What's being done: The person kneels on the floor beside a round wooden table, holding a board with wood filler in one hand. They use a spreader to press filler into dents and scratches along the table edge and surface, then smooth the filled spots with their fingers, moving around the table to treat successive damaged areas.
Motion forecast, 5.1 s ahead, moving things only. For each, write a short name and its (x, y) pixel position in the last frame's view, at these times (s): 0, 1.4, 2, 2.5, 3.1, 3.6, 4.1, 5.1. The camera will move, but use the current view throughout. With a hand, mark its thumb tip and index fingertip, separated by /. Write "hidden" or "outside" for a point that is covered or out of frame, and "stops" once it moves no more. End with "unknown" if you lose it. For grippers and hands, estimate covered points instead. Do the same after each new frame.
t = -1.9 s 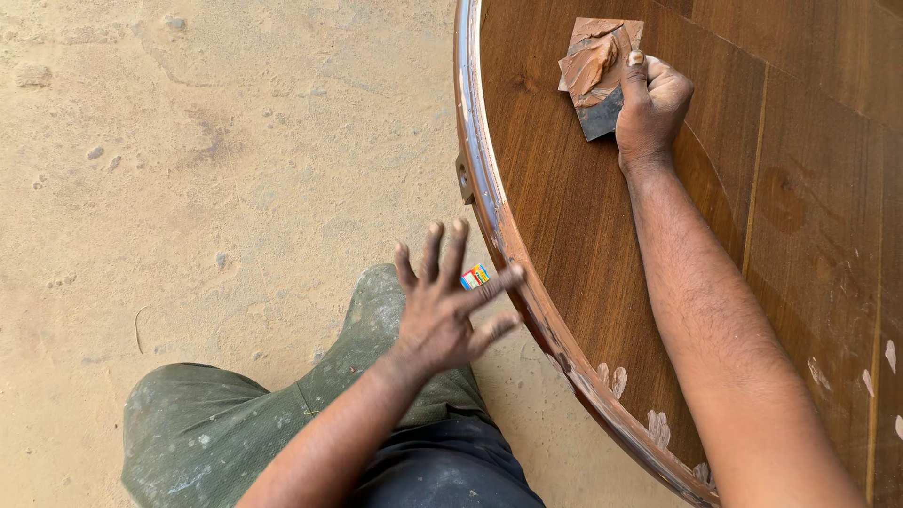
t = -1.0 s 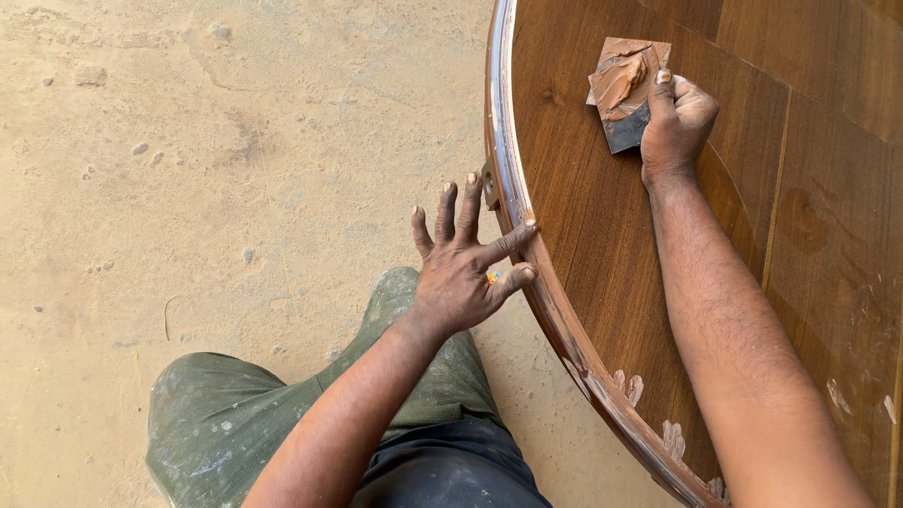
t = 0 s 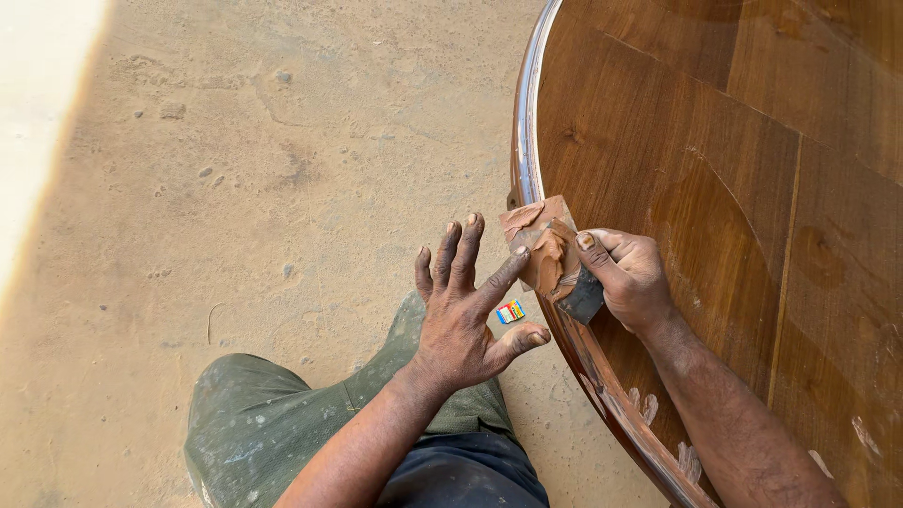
metal scraper plates with brown wood filler: (552, 255) (640, 133) (639, 135) (637, 137) stops
left hand: (549, 339)/(525, 254) (495, 244)/(524, 223) (493, 251)/(520, 238) (493, 214)/(512, 192) (489, 217)/(518, 202) (487, 206)/(515, 195) (490, 203)/(514, 182) (484, 180)/(510, 172)
right hand: (583, 239)/(567, 257) (670, 118)/(654, 142) (671, 118)/(659, 155) (666, 121)/(652, 147) (662, 125)/(647, 140) stops

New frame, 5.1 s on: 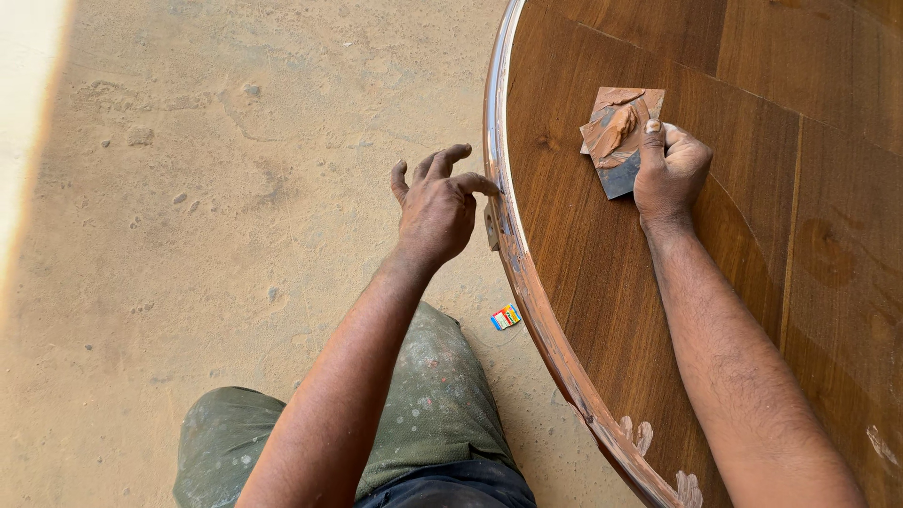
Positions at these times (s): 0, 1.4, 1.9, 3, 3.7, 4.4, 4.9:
metal scraper plates with brown wood filler: (621, 138) (621, 139) (621, 139) (622, 140) (623, 142) (518, 290) (631, 140)
left hand: (462, 194)/(490, 183) (484, 193)/(505, 166) (508, 196)/(503, 164) (527, 307)/(526, 259) (511, 350)/(507, 291) (518, 386)/(498, 288) (480, 276)/(489, 232)
right hand: (652, 122)/(639, 141) (652, 121)/(637, 146) (653, 120)/(642, 155) (654, 123)/(638, 145) (660, 125)/(637, 134) (543, 269)/(529, 284) (667, 123)/(645, 140)

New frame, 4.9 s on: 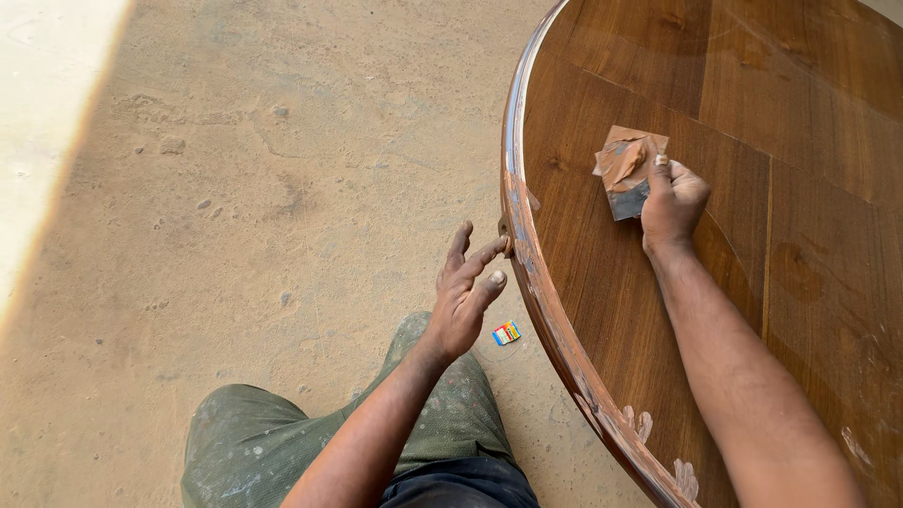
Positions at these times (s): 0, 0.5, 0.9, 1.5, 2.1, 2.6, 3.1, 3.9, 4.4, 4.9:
left hand: (500, 276)/(505, 241) (526, 237)/(517, 200) (524, 258)/(516, 220) (510, 254)/(528, 236) (520, 277)/(528, 239) (525, 273)/(525, 233) (520, 332)/(541, 308) (542, 335)/(551, 298) (526, 312)/(528, 274) (521, 313)/(525, 278)
right hand: (661, 156)/(641, 169) (663, 144)/(648, 173) (660, 145)/(648, 179) (660, 146)/(647, 179) (659, 144)/(645, 173) (654, 150)/(634, 161) (643, 153)/(625, 179) (656, 144)/(643, 177) stops

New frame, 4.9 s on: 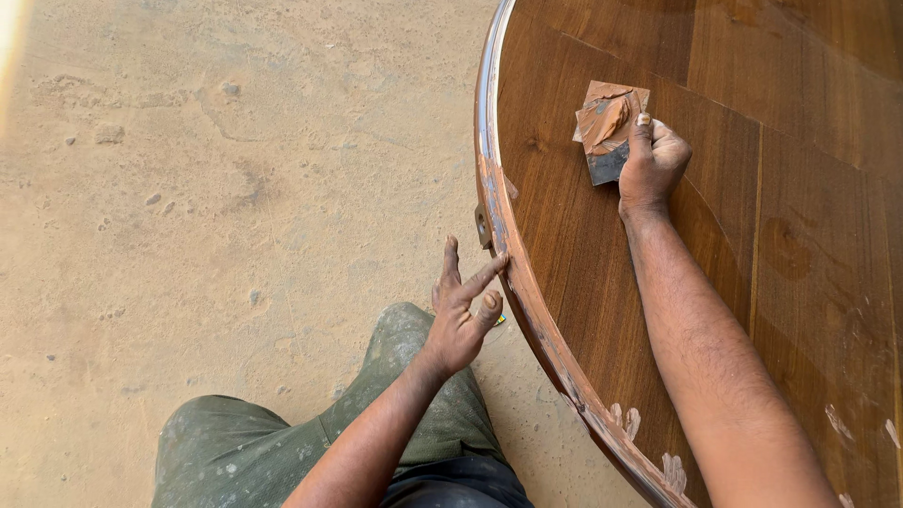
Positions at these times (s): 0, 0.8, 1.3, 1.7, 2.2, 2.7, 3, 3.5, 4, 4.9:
metal scraper plates with brown wood filler: (610, 130) (609, 129) (609, 132) (611, 129) (627, 120) (638, 111) (642, 114) (624, 157) (619, 177) (590, 58)
left hand: (505, 305)/(508, 264) (511, 282)/(505, 246) (561, 447)/(566, 400) (545, 429)/(555, 387) (506, 366)/(505, 357) (481, 336)/(479, 327) (472, 338)/(461, 335) (418, 342)/(417, 340) (370, 344)/(372, 335) (418, 231)/(411, 218)
right hand: (645, 118)/(628, 149) (644, 116)/(630, 151) (643, 114)/(626, 145) (647, 114)/(625, 137) (662, 104)/(654, 143) (676, 98)/(657, 119) (680, 99)/(658, 114) (658, 151)/(642, 157) (652, 166)/(636, 168) (620, 35)/(606, 62)

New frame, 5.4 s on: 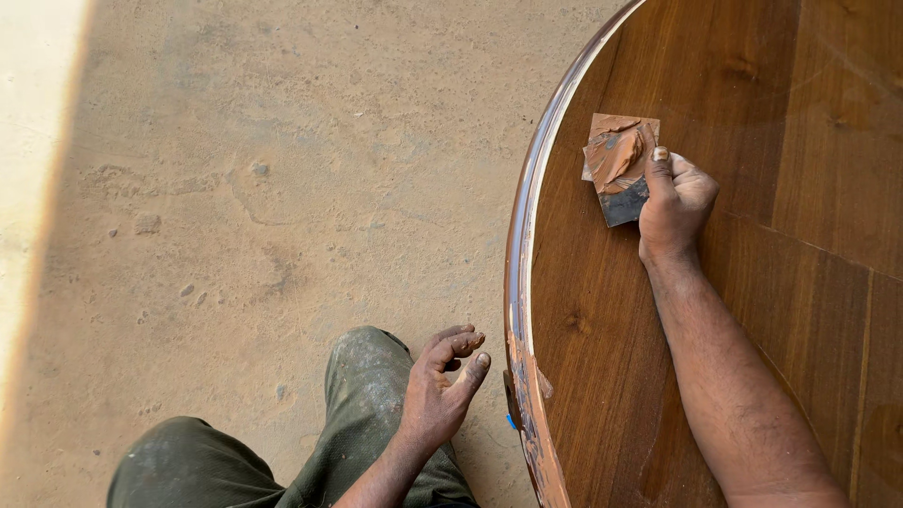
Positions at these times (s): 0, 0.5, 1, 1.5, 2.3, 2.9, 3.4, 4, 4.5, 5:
metal scraper plates with brown wood filler: (621, 167) (642, 161) (634, 197) (635, 205) (619, 206) stops
left hand: (484, 358)/(478, 336) (490, 344)/(487, 321) (483, 311)/(508, 277) (506, 325)/(531, 285) (508, 399)/(533, 371) (496, 367)/(521, 329) (492, 427)/(520, 377) (498, 410)/(518, 355) (493, 444)/(524, 386) (488, 420)/(509, 359)
right hand: (661, 150)/(639, 155) (685, 152)/(665, 182) (675, 188)/(650, 195) (679, 196)/(656, 199) (659, 202)/(642, 203) (656, 200)/(635, 205) (662, 199)/(639, 204) (667, 199)/(642, 218) (669, 199)/(645, 202) (668, 200)/(643, 205)

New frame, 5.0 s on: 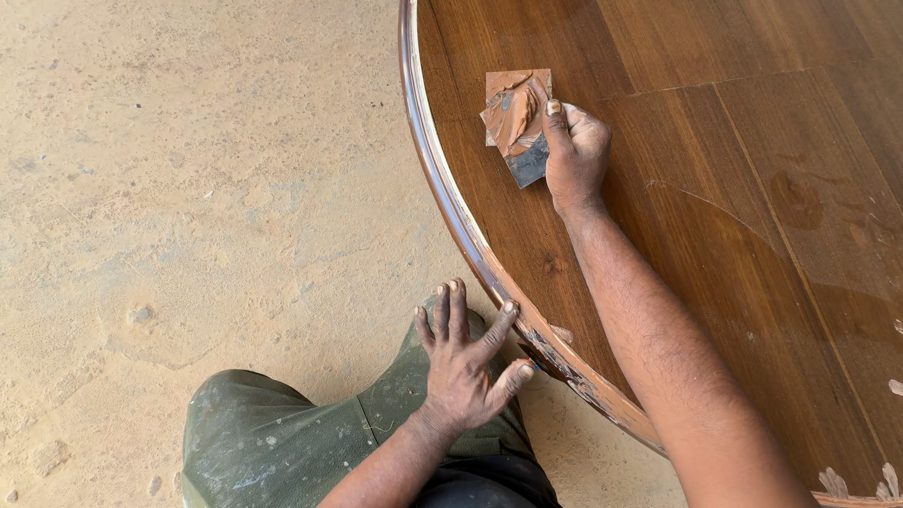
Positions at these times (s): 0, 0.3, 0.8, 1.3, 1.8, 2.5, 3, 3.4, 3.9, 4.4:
left hand: (531, 365)/(514, 307) (559, 423)/(557, 363) (546, 422)/(541, 354) (544, 358)/(529, 291) (485, 295)/(464, 235) (500, 284)/(474, 227) (505, 313)/(503, 256) (496, 297)/(484, 239) (496, 286)/(487, 232) (479, 257)/(464, 204)

